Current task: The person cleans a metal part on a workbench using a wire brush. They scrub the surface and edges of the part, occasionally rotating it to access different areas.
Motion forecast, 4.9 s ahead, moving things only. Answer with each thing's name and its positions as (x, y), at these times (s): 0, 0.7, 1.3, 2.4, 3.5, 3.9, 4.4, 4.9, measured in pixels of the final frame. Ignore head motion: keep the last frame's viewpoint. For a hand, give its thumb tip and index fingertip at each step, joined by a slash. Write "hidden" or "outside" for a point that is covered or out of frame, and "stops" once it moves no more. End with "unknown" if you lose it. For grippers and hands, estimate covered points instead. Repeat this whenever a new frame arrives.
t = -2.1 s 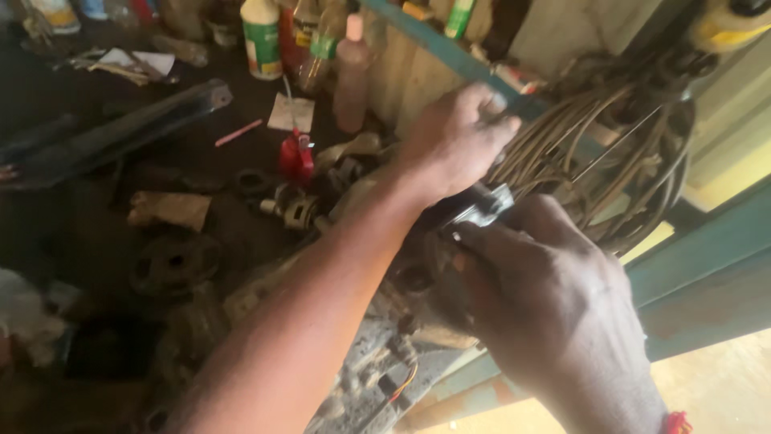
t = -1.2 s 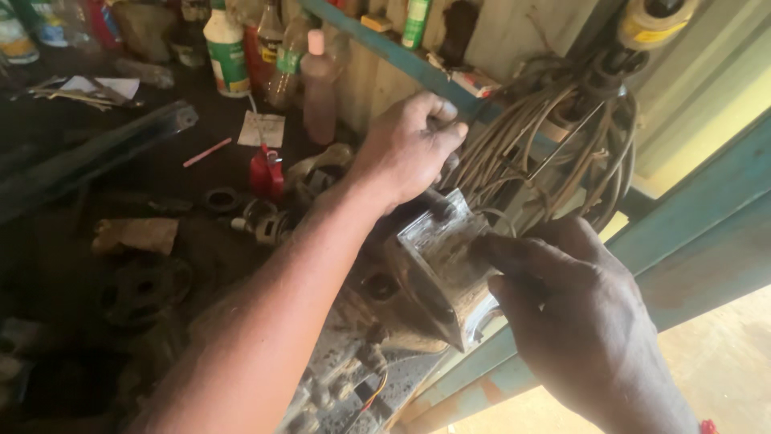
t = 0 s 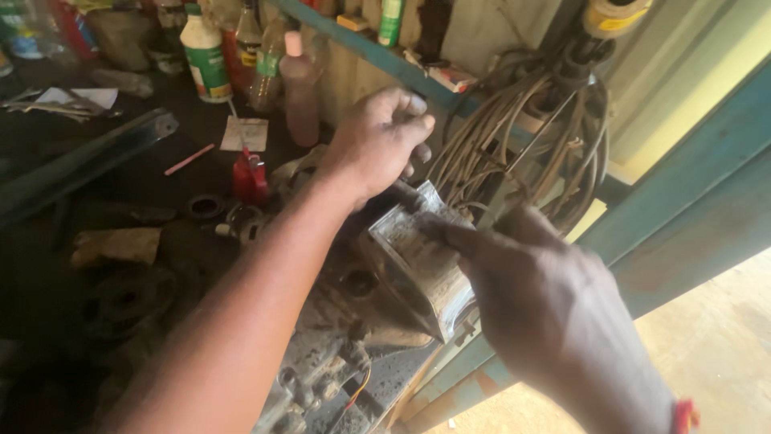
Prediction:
right hand: (489, 266)/(449, 227) (491, 248)/(452, 215) (489, 245)/(442, 208) (475, 279)/(427, 246) (467, 280)/(407, 249) (469, 268)/(426, 224) (474, 252)/(420, 230) (444, 264)/(397, 247)

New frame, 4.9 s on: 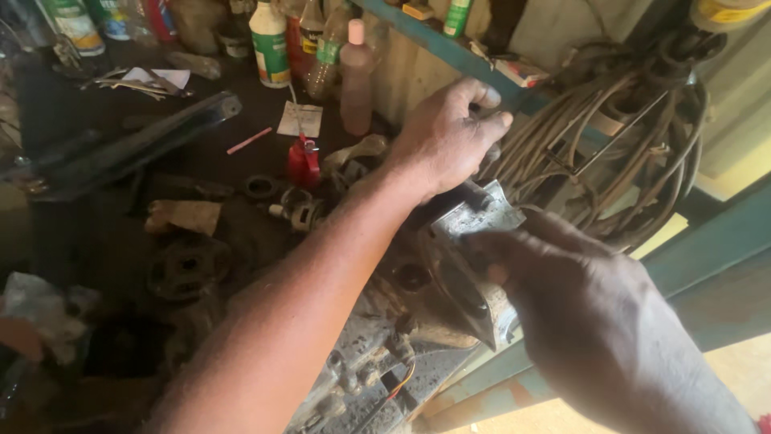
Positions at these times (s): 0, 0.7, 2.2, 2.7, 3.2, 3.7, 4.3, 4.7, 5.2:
flat dark metal scraper blade: hidden (677, 335) (534, 274) (547, 294) (550, 280) (558, 281) (570, 283) (569, 272) (572, 295)
left hand: (509, 114)/(494, 101) (502, 115)/(490, 105) (503, 119)/(489, 112) (502, 118)/(488, 112) (499, 120)/(487, 114) (500, 115)/(491, 116) (499, 113)/(492, 115) (496, 115)/(490, 121) (493, 117)/(487, 117)
right hand: (512, 266)/(461, 244) (649, 335)/(637, 292) (502, 247)/(509, 233) (488, 256)/(495, 247) (496, 240)/(505, 225) (477, 253)/(489, 241) (498, 245)/(511, 227) (491, 247)/(499, 232) (491, 264)/(501, 258)

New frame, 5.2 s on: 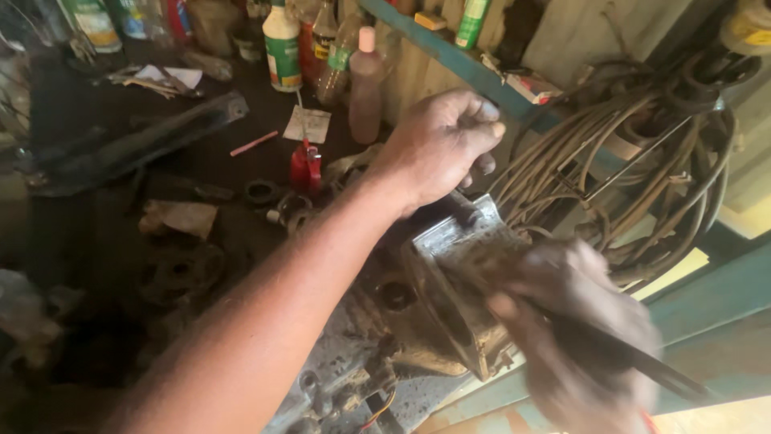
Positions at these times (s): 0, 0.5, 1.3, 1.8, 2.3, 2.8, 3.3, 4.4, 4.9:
flat dark metal scraper blade: (581, 335) (577, 362) (571, 343) (589, 351) (571, 332) (534, 302) (500, 274) (613, 355) (624, 207)
right hand: (491, 292)/(503, 286) (508, 310)/(515, 301) (488, 285)/(501, 274) (503, 296)/(521, 290) (494, 277)/(505, 265) (487, 277)/(497, 270) (475, 269)/(491, 263) (538, 278)/(540, 285) (562, 205)/(568, 203)

